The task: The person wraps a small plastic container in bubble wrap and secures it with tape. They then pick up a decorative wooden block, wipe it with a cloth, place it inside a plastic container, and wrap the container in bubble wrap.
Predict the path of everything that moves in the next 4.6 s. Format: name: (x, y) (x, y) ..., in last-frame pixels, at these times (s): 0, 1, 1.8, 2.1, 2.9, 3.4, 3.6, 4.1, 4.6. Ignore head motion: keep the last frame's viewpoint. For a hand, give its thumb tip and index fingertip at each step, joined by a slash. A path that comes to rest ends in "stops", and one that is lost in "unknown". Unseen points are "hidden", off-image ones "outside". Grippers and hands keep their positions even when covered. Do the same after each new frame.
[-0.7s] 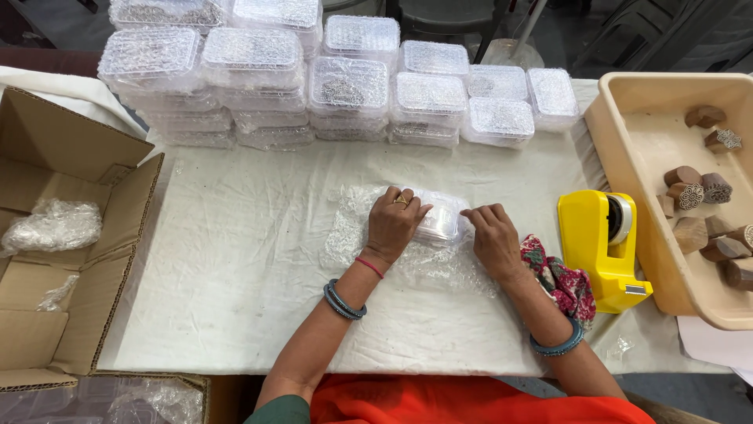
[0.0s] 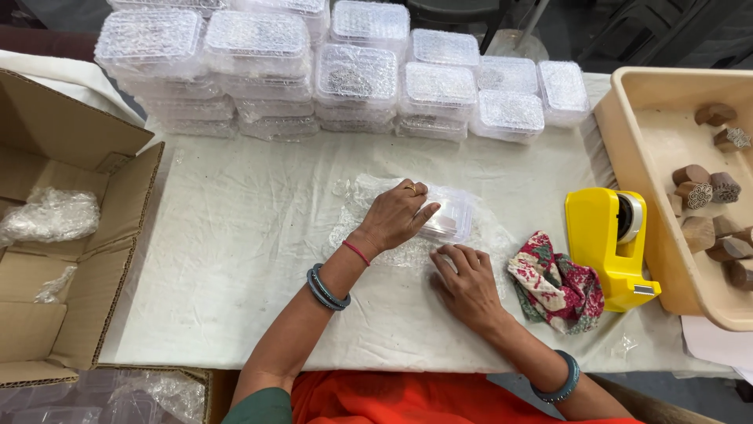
small clear plastic container: (435, 214) (437, 215) (436, 211) (436, 211) (435, 212) (438, 211) (434, 211) (422, 210) (420, 207)
bubble wrap sheet: (418, 228) (423, 214) (424, 211) (425, 211) (425, 211) (427, 210) (424, 211) (412, 211) (410, 207)
left hand: (438, 205)/(423, 205) (424, 222)/(423, 204) (421, 198)/(438, 186) (423, 202)/(439, 201) (424, 201)/(441, 178) (432, 200)/(435, 190) (431, 199)/(434, 185) (409, 207)/(410, 166) (362, 188)/(348, 199)
right hand: (435, 279)/(431, 255) (465, 243)/(468, 232) (460, 208)/(469, 213) (456, 210)/(463, 197) (450, 204)/(454, 199) (450, 197)/(453, 187) (464, 189)/(462, 178) (438, 205)/(439, 201) (437, 203)/(440, 201)

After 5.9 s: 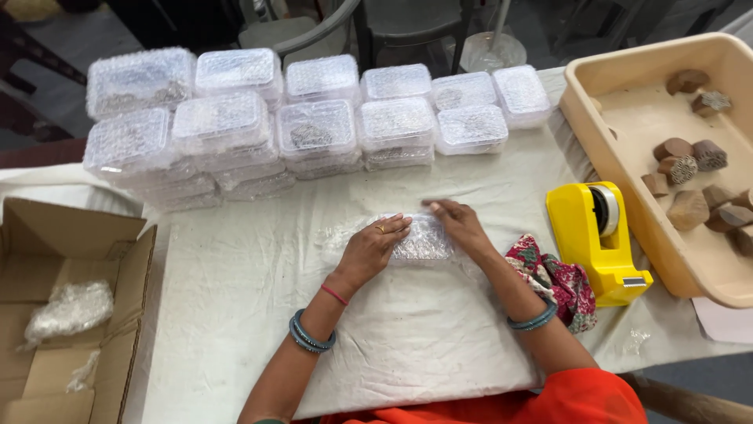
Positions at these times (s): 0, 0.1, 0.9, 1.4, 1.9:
left hand: (395, 241)/(411, 231) (394, 240)/(409, 231) (393, 241)/(419, 225) (398, 241)/(419, 230) (396, 240)/(425, 216)
right hand: (433, 210)/(428, 204) (453, 210)/(451, 195) (456, 236)/(445, 215) (461, 232)/(454, 218) (438, 233)/(444, 229)

